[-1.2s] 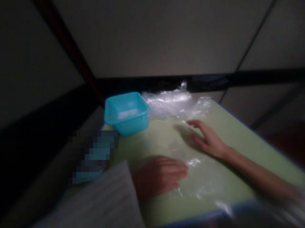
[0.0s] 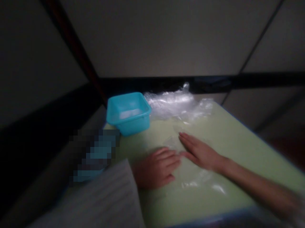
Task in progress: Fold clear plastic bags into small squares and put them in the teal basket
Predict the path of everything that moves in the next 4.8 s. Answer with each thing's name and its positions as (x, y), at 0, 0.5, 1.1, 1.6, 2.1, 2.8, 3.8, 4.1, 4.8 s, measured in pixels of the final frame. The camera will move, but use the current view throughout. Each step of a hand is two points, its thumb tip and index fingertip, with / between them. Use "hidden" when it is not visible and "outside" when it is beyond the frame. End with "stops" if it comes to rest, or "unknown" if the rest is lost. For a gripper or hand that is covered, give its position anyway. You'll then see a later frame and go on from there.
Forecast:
clear plastic bag: (188, 168) (181, 170) (182, 175) (181, 174) (182, 176) (183, 175) (183, 172) (183, 170) (182, 164)
left hand: (176, 179)/(182, 166) (156, 143)/(156, 136) (166, 159)/(163, 140) (169, 149)/(172, 135) unknown
right hand: (182, 155)/(179, 139) (189, 156)/(180, 137) (189, 159)/(180, 136) (182, 160)/(173, 138) (183, 158)/(175, 137) (196, 154)/(188, 133) (195, 155)/(186, 133) (191, 156)/(182, 134) (201, 176)/(182, 149)

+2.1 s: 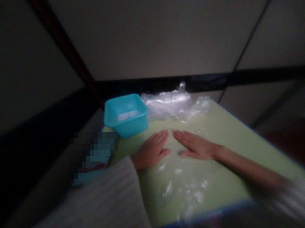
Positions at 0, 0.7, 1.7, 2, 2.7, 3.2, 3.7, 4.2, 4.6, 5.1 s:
clear plastic bag: (182, 174) (183, 173) (183, 170) (183, 167) (181, 162) (181, 159) (183, 160) (184, 161) (183, 156) (183, 154)
right hand: (182, 156)/(174, 135) (195, 151)/(186, 131) (194, 152)/(184, 132) (190, 153)/(181, 132) (200, 172)/(181, 147) (222, 170)/(197, 135) (224, 164)/(201, 132) (205, 145)/(195, 128) (204, 145)/(194, 130) (203, 147)/(192, 132)

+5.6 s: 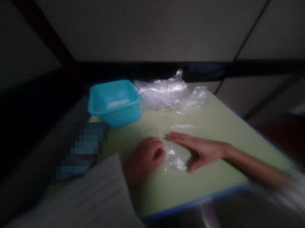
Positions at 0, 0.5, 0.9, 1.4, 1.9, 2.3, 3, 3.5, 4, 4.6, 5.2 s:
clear plastic bag: (175, 147) (175, 147) (173, 147) (172, 147) (172, 146) (172, 146) (171, 146) (173, 145) (173, 147) (166, 161) (166, 161)
left hand: (162, 152)/(161, 157) (160, 151)/(159, 156) (162, 152)/(161, 157) (178, 185)/(185, 171) (180, 210)/(192, 175) (179, 205)/(185, 164) (184, 212)/(192, 171) (180, 189)/(179, 153) (165, 148)/(165, 127) (153, 135)/(158, 129) (156, 132)/(160, 125)
right hand: (191, 175)/(171, 138) (195, 178)/(172, 139) (190, 167)/(179, 148) (188, 169)/(172, 146) (189, 161)/(175, 139) (188, 158)/(175, 139) (189, 155)/(175, 135) (187, 147)/(176, 132) (185, 155)/(172, 135) (184, 171)/(166, 147) (183, 171)/(166, 147)

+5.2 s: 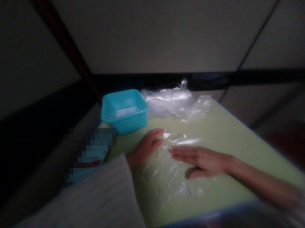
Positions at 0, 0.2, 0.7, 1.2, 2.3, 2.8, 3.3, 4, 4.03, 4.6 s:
clear plastic bag: (172, 170) (172, 168) (177, 171) (181, 172) (185, 171) (186, 168) (190, 168) (186, 167) (186, 167) (183, 164)
left hand: (162, 140)/(166, 133) (161, 138)/(164, 135) (163, 149)/(168, 147) (177, 176)/(180, 151) (170, 161)/(174, 142) (166, 159)/(169, 141) (190, 204)/(191, 173) outside/(204, 200) (187, 227)/(203, 200) outside/(198, 207)
right hand: (190, 181)/(171, 156) (189, 181)/(171, 156) (195, 168)/(184, 157) (188, 174)/(177, 144) (197, 152)/(186, 136) (198, 147)/(189, 134) (203, 158)/(188, 146) (193, 159)/(180, 142) (193, 158)/(180, 141) (193, 152)/(183, 136)

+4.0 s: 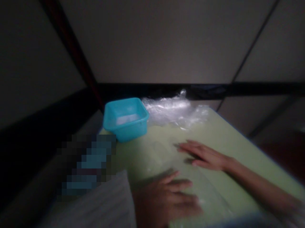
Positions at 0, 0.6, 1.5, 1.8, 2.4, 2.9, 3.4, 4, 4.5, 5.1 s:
clear plastic bag: (186, 177) (183, 174) (179, 172) (181, 173) (179, 170) (178, 175) (178, 171) (179, 170) (180, 178) (176, 173)
left hand: outside/(204, 213) outside/(199, 222) outside outside/(203, 227) outside/(200, 227) (156, 149)/(162, 139) (156, 153)/(161, 141) (155, 152)/(160, 141) (157, 152)/(163, 139) (163, 146)/(170, 138)
right hand: (193, 168)/(180, 149) (193, 161)/(182, 144) (188, 151)/(181, 135) (183, 144)/(179, 133) (172, 145)/(166, 133) (179, 161)/(168, 153) outside/(149, 203) outside/(149, 203) (178, 167)/(169, 157) outside/(146, 221)

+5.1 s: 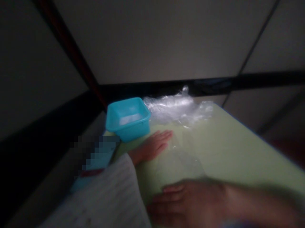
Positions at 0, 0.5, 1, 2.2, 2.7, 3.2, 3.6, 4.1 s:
clear plastic bag: (180, 172) (180, 172) (182, 177) (185, 176) (184, 179) (186, 181) (185, 180) (184, 178)
left hand: (167, 145)/(173, 136) (166, 145)/(172, 135) (165, 143)/(169, 132) (168, 158)/(181, 155) (165, 154)/(177, 152) (152, 140)/(167, 141) (169, 158)/(179, 155) (169, 162)/(180, 158)
right hand: outside/(151, 221) outside/(153, 227) (187, 157)/(178, 134) (199, 149)/(180, 156) (199, 153)/(177, 141) (204, 135)/(187, 126) (191, 162)/(174, 143) (204, 220)/(198, 207)

